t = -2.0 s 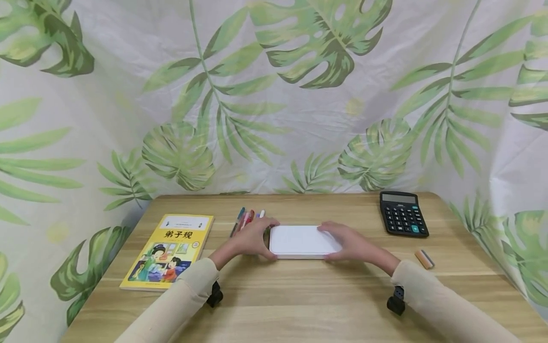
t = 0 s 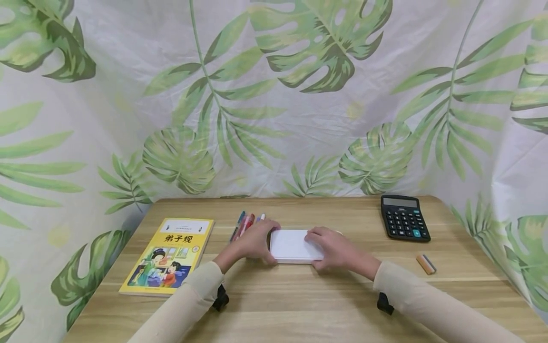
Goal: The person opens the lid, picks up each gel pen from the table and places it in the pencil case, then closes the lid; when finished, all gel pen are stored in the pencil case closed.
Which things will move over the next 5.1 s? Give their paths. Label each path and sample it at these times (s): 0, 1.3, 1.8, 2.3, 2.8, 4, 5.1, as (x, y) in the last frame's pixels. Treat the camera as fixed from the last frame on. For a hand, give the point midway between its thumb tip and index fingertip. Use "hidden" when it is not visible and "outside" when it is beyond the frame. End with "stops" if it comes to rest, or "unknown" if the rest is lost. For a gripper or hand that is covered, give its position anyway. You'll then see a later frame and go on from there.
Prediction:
white pencil case: (305, 246) (307, 245) (307, 245) (308, 241) (309, 235) stops
left hand: (269, 244) (269, 243) (268, 242) (267, 244) (269, 242) (269, 246) (255, 232)
right hand: (299, 249) (301, 247) (309, 235) (318, 220) (318, 207) (317, 202) (331, 243)

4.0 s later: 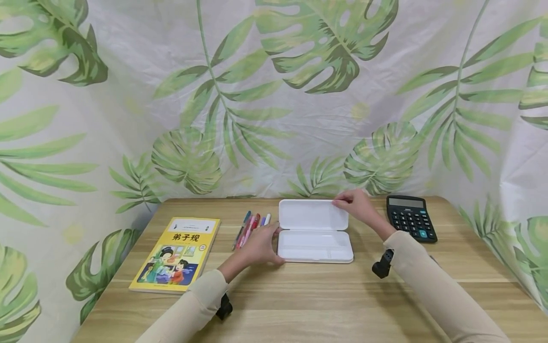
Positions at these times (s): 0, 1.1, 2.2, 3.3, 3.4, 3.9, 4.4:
left hand: (274, 245) (260, 231) (231, 218) (231, 228) stops
right hand: (322, 202) (336, 242) stops

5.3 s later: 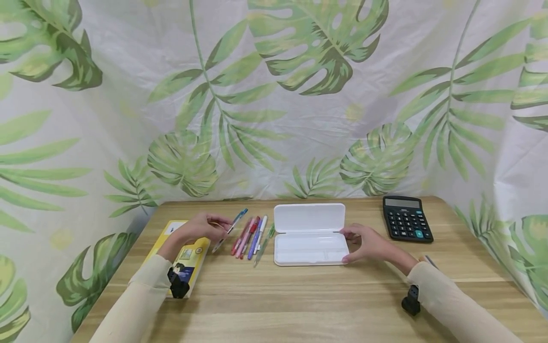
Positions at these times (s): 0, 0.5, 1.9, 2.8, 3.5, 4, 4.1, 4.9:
teal-capped gel pen: (230, 230) (242, 224) (298, 226) (312, 232) (313, 240) stops
left hand: (220, 228) (231, 225) (285, 228) (299, 234) (300, 239) (300, 243) (300, 243) (302, 239)

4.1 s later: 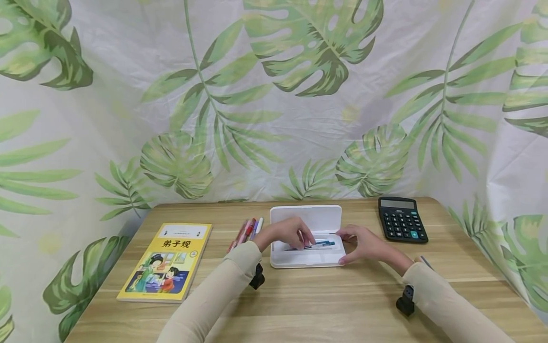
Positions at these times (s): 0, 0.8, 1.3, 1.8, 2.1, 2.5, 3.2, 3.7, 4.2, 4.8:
left hand: (297, 245) (298, 241) (272, 228) (240, 229) (233, 229) (232, 232) (228, 232) (225, 234) stops

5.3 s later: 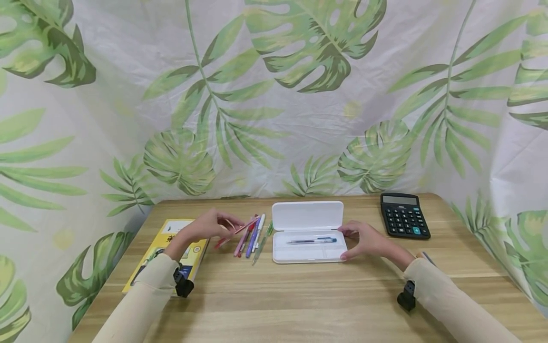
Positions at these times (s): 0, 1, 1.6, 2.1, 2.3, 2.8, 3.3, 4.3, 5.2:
red and pale pink gel pen: (237, 232) (280, 232) (296, 234) (303, 237) (305, 238) (308, 240) stops
left hand: (229, 230) (271, 230) (288, 233) (294, 235) (296, 236) (301, 238) (301, 239) (283, 225) (232, 227)

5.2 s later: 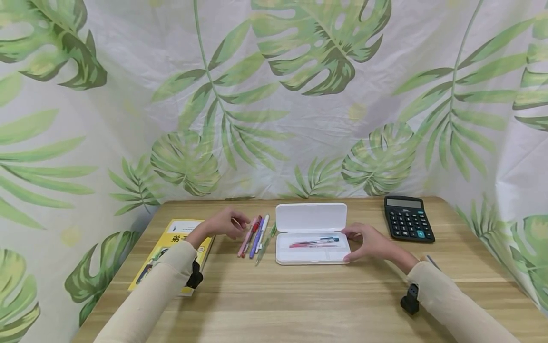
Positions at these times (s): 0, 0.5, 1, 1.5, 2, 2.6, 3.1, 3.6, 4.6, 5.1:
pink gel pen: (246, 238) (247, 236) (246, 236) (244, 235) (238, 235) (236, 236) (237, 236) (249, 229) (300, 221) (311, 224)
left hand: (236, 227) (239, 231) (238, 230) (238, 230) (233, 233) (232, 235) (230, 237) (241, 229) (292, 222) (304, 224)

